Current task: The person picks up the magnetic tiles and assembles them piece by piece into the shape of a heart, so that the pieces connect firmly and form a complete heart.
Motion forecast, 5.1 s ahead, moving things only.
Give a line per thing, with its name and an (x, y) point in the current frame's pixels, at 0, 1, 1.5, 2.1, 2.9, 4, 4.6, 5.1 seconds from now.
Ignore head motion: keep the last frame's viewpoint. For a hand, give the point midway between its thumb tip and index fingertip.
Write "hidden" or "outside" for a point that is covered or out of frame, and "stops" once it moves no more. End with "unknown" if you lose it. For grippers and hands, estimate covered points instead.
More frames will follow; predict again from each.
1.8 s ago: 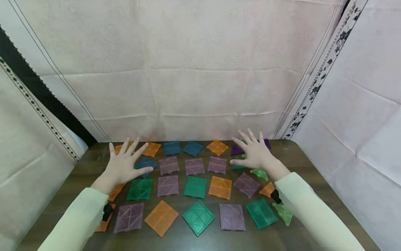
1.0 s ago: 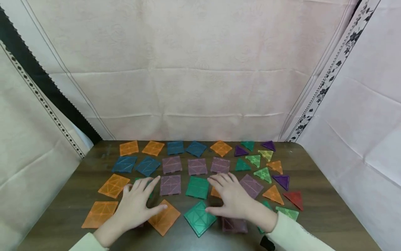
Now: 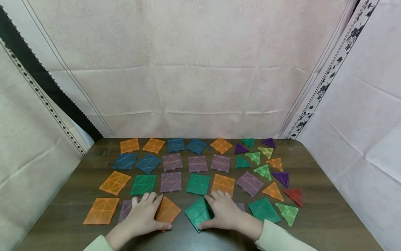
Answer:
purple square tile: (171, 182) (171, 182) (171, 182) (171, 182) (171, 182) (171, 182) (172, 185) (174, 191)
left hand: (166, 212) (172, 218) (174, 217) (174, 217) (174, 217) (168, 176) (169, 182) (171, 189)
right hand: (199, 212) (197, 213) (195, 212) (196, 185) (194, 187) (193, 192) stops

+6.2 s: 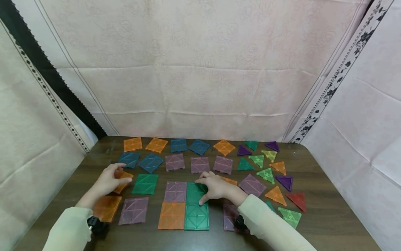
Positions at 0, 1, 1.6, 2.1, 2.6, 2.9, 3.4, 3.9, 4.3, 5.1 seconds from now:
orange square tile: (120, 181) (118, 180) (119, 179) (119, 172) (148, 163) (170, 163) (194, 170) (197, 174) stops
left hand: (128, 172) (116, 178) (112, 176) (112, 169) (142, 160) (164, 160) (189, 167) (193, 171) (192, 173) (194, 176)
right hand: (195, 193) (195, 193) (195, 193) (196, 194) (194, 206) (194, 213) stops

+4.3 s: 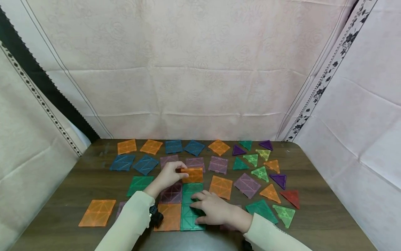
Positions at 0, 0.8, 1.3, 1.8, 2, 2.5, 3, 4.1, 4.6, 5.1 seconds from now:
blue square tile: (122, 162) (122, 162) (122, 162) (122, 162) (122, 162) (122, 162) (123, 163) (119, 163) (120, 160) (152, 163)
left hand: (188, 174) (189, 177) (188, 177) (185, 176) (174, 166) (128, 148) (117, 159) (112, 162) (114, 156) (147, 158)

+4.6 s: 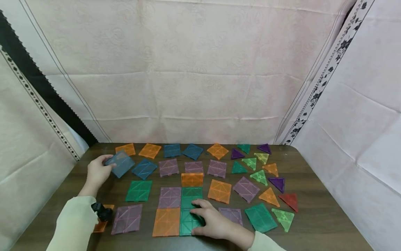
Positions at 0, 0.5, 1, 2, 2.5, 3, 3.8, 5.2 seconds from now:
blue square tile: (119, 164) (151, 167) (168, 178) stops
orange square tile: (125, 149) (125, 149) (125, 149) (125, 149) (125, 149) (125, 149) (122, 160) (124, 161)
left hand: (113, 160) (146, 162) (164, 173) (168, 177) (146, 157) (125, 154) (119, 163) (119, 165)

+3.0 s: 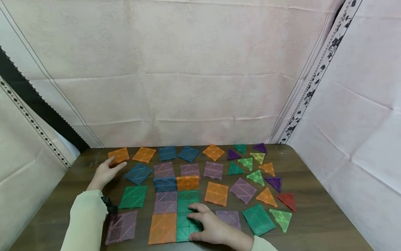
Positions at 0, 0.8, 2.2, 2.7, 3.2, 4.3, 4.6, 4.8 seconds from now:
orange square tile: (118, 155) (115, 165) (117, 167) (115, 166) (116, 162) (149, 197) stops
left hand: (118, 160) (112, 169) (112, 170) (109, 169) (108, 162) (146, 201) (150, 203) (150, 204)

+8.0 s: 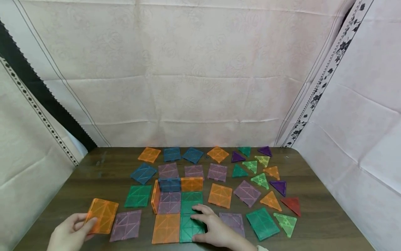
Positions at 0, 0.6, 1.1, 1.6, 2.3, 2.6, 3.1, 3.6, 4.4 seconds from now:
orange square tile: hidden (137, 222) (146, 222) (144, 225) (151, 221) stops

